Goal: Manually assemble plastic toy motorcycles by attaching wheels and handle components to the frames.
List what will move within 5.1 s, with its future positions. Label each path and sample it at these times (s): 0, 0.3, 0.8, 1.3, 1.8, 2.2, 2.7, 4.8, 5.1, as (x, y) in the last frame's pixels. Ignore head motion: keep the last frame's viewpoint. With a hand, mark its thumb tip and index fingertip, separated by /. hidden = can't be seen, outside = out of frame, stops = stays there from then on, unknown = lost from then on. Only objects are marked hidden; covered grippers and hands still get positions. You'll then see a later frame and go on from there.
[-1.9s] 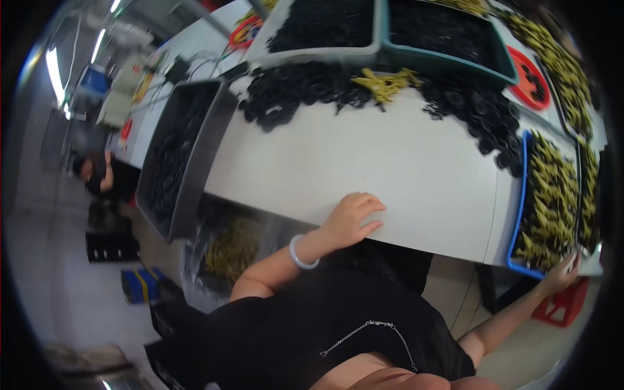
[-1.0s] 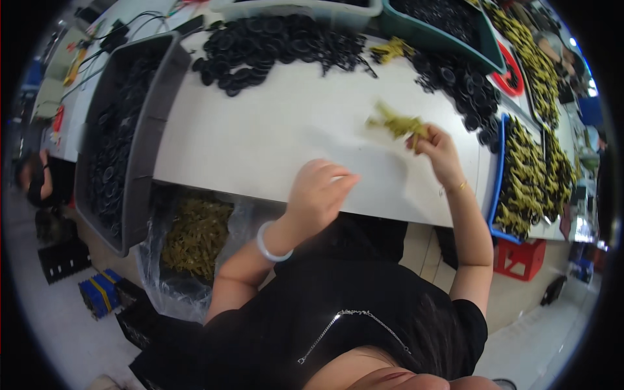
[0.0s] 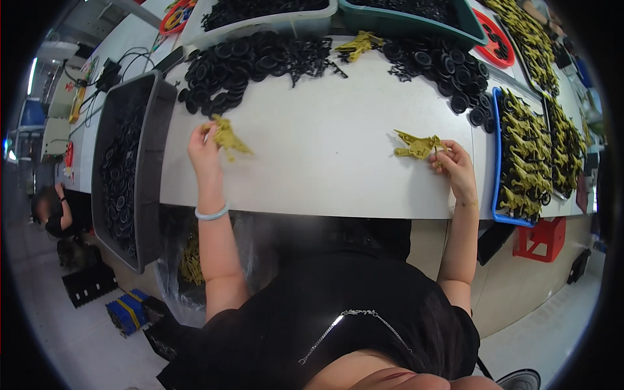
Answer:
yellow toy motorcycle frame half: (417, 146) (422, 133) (428, 130) stops
yellow toy motorcycle frame half: (228, 137) (178, 154) stops
yellow toy motorcycle frame half: (359, 45) (359, 45) (370, 46) (386, 165) (368, 179) (439, 164) stops
yellow toy motorcycle frame half: hidden hidden hidden hidden hidden (226, 150) (190, 143) stops
left hand: (213, 127)/(214, 121) (229, 110)/(225, 97) (358, 56)/(354, 33) (381, 180)/(392, 164) (362, 178)/(368, 175) (215, 144)/(213, 142) (203, 238)/(203, 237) (278, 66)/(283, 55) (263, 55)/(267, 49)
right hand: (439, 153)/(437, 144) (443, 140)/(444, 132) (437, 147)/(442, 134) (384, 185)/(393, 179) (385, 192)/(389, 191) (464, 181)/(464, 179) (467, 168)/(471, 164) (450, 176)/(455, 174) (453, 175)/(456, 173)

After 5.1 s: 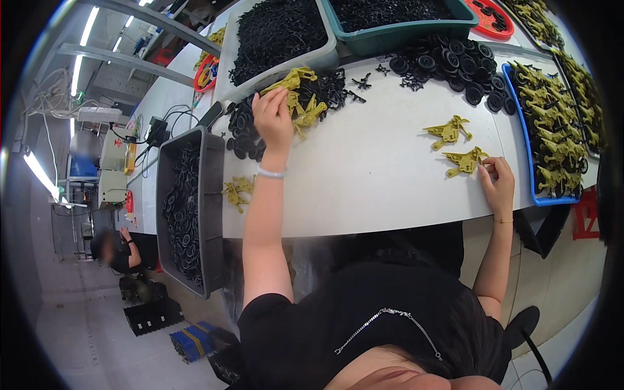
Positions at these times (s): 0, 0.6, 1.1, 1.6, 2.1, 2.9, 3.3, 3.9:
yellow toy motorcycle frame half: (291, 81) (377, 159) (356, 177) (385, 184) (394, 148) stops
yellow toy motorcycle frame half: hidden hidden hidden (313, 150) (236, 188) (236, 188) (236, 188) hidden
yellow toy motorcycle frame half: (308, 114) (308, 114) (308, 114) (308, 114) (308, 114) (344, 163) (365, 194) (408, 184)
left hand: (285, 100)/(286, 95) (382, 188)/(386, 178) (397, 179)/(398, 175) (292, 155)/(291, 151) (280, 156)/(270, 154) (382, 190)/(385, 185) (408, 195)/(409, 190) (222, 160)/(220, 161)
right hand: (484, 168)/(487, 165) (398, 190)/(402, 183) (404, 181)/(411, 178) (409, 179)/(417, 180) (416, 157)/(427, 159) (396, 195)/(404, 185) (411, 199)/(416, 194) (427, 182)/(434, 189)

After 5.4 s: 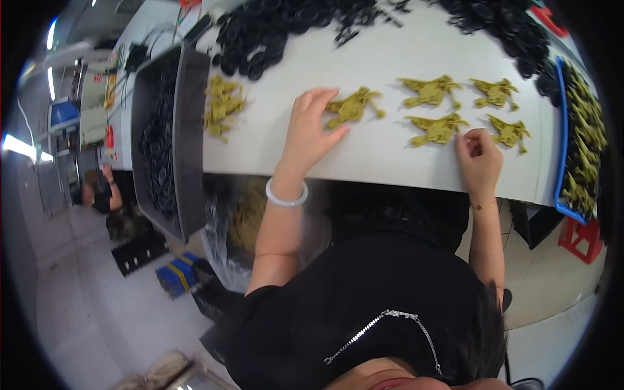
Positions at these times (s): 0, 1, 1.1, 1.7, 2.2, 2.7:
yellow toy motorcycle frame half: hidden hidden hidden (250, 212) (236, 130) (211, 120)
left hand: (337, 128)/(333, 104) (261, 234)/(260, 231) (262, 223)/(259, 220) (244, 219)/(245, 216) (226, 148)/(222, 135) (254, 85)/(246, 70)
right hand: (458, 137)/(466, 140) (495, 121)/(496, 121) (496, 121)/(497, 121) (496, 126)/(496, 125) (476, 141)/(475, 139) (509, 59)/(510, 52)

